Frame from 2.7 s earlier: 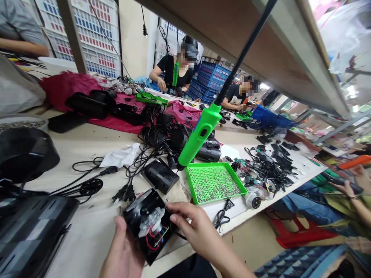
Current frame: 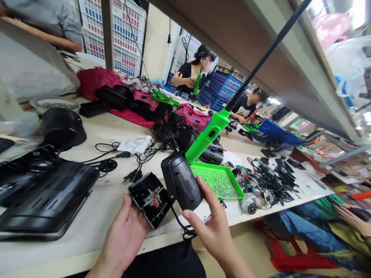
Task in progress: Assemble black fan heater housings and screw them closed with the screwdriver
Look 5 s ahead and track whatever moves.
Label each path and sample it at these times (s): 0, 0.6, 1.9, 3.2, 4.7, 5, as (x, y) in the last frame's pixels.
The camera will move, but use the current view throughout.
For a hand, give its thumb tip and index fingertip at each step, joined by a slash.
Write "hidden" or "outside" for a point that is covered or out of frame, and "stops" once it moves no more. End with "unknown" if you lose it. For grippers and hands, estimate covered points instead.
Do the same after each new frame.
black housing half with wiring and power cord: (151, 201) (145, 206) (146, 209) (148, 211) (152, 206) (151, 208)
black curved housing cover: (181, 181) (158, 198) (159, 198) (163, 198) (162, 195) (160, 198)
left hand: (131, 193)/(147, 183) (136, 195)/(150, 186) (137, 192)/(153, 185) (138, 190)/(150, 182) (140, 186)/(154, 181) (141, 188)/(157, 184)
right hand: (185, 212)/(197, 180) (163, 225)/(174, 190) (165, 225)/(175, 193) (167, 222)/(177, 192) (164, 221)/(177, 191) (160, 228)/(177, 194)

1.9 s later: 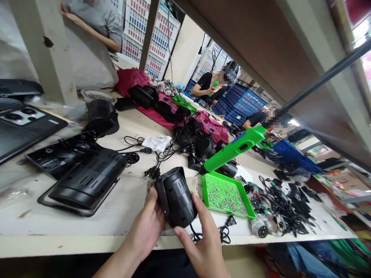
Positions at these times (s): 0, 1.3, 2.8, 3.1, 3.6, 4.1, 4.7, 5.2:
black housing half with wiring and power cord: (162, 205) (164, 208) (168, 204) (166, 206) (168, 203) (171, 201) (170, 203) (170, 206)
left hand: (156, 187)/(169, 184) (158, 186)/(167, 180) (160, 183)/(171, 180) (161, 185)/(173, 184) (189, 197)/(173, 182) (191, 196)/(166, 178) (181, 190)/(176, 179) (186, 203)/(170, 182)
right hand: (180, 225)/(194, 197) (181, 223)/(194, 196) (180, 222)/(194, 194) (177, 228)/(194, 197) (178, 231)/(195, 198) (175, 226)/(198, 196) (183, 215)/(188, 217) (198, 212)/(197, 204)

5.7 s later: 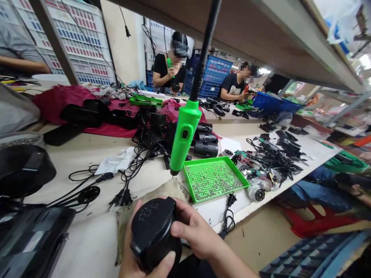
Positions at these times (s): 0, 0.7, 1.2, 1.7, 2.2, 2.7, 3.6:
black housing half with wiring and power cord: (155, 239) (159, 237) (157, 236) (157, 237) (159, 236) (156, 235) (167, 239)
black curved housing cover: (159, 233) (166, 233) (164, 231) (163, 232) (164, 233) (162, 231) (171, 238)
left hand: (168, 239)/(139, 204) (170, 232)/(144, 202) (171, 230)/(143, 203) (172, 231)/(144, 204) (168, 228)/(143, 204) (168, 231)/(142, 196) (172, 242)/(158, 202)
right hand: (172, 233)/(160, 201) (179, 221)/(168, 195) (173, 230)/(167, 194) (175, 229)/(168, 193) (175, 223)/(169, 194) (168, 230)/(171, 195) (169, 189)/(165, 179)

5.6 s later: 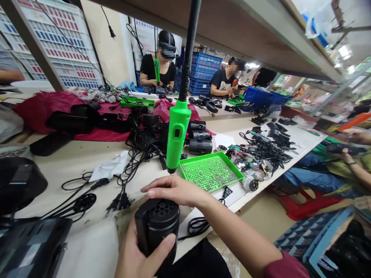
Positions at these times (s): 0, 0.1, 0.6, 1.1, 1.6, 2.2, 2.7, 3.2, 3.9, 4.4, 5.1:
black housing half with wiring and power cord: (155, 235) (155, 233) (140, 236) (130, 232) (140, 243) (132, 232) (139, 227) (137, 233) (141, 230) (143, 230) (148, 229)
black curved housing cover: (162, 232) (161, 232) (147, 231) (143, 217) (150, 237) (140, 221) (152, 208) (162, 200) (151, 191) stops
right hand: (143, 196)/(139, 195) (136, 196)/(137, 187) (138, 231)/(148, 187) (128, 247)/(150, 185) (130, 193)/(131, 188) (128, 244)/(145, 186) (145, 224)/(156, 181) (158, 203)/(167, 174) (146, 213)/(148, 210) (144, 219)/(153, 220) (143, 221)/(148, 221)

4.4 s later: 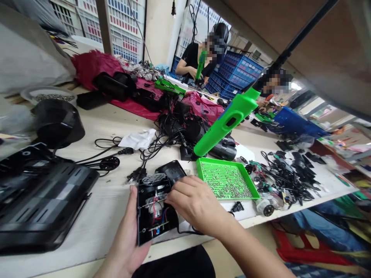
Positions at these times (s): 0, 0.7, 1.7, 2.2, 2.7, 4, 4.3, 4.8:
black housing half with wiring and power cord: (155, 208) (160, 209) (149, 208) (150, 207) (151, 209) (143, 208) (145, 207) (147, 206)
left hand: (142, 187)/(157, 185) (145, 187)/(157, 185) (128, 193)/(150, 182) (128, 192)/(150, 182) (130, 191)/(151, 182) (121, 191)/(147, 179) (116, 194)/(145, 179) (115, 196)/(144, 180)
right hand: (166, 200)/(171, 204) (164, 201)/(166, 203) (182, 192)/(177, 186) (164, 199)/(166, 195) (161, 200)/(166, 199) (183, 210)/(178, 205) (183, 219)/(176, 209) (182, 215)/(175, 214)

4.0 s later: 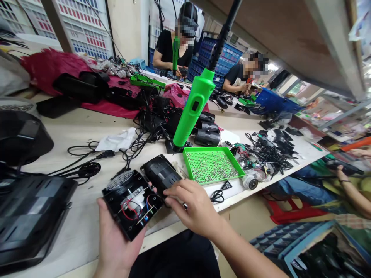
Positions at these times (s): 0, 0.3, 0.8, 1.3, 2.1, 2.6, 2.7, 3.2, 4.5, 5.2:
left hand: (103, 194)/(130, 177) (98, 198)/(128, 178) (96, 200)/(127, 179) (96, 200)/(129, 177) (98, 199)/(132, 179) (103, 194)/(133, 177) (105, 192)/(134, 177) (100, 196)/(134, 176) (101, 194)/(132, 176) (102, 194)/(129, 177)
right hand: (168, 199)/(164, 196) (170, 207)/(164, 200) (168, 204)/(162, 204) (166, 206)/(161, 202) (160, 203)/(162, 205) (165, 209)/(159, 213) (165, 209)/(160, 213) (168, 213)/(162, 206) (173, 197)/(166, 195) (159, 207)/(156, 206)

